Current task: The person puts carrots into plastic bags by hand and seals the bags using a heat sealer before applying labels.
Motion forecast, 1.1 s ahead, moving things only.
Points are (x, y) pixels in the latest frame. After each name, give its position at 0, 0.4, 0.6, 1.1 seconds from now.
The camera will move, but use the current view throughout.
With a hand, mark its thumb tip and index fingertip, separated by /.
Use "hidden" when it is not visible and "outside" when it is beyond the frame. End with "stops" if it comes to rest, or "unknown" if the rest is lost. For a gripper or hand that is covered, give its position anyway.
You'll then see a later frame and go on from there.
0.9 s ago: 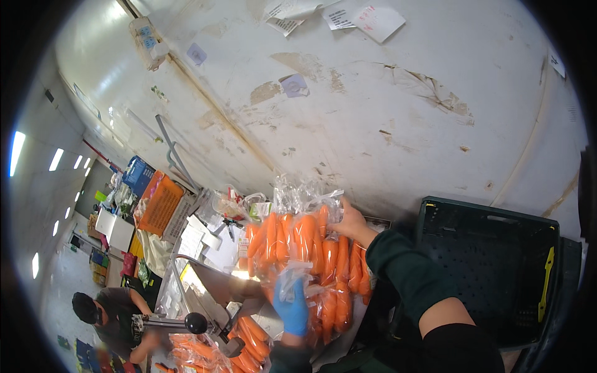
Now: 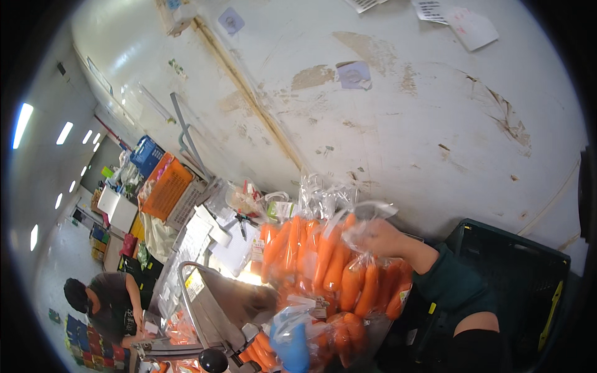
right hand: (351, 233)/(350, 234) (359, 223)/(353, 217) (361, 230)/(355, 222) (324, 229)/(314, 226)

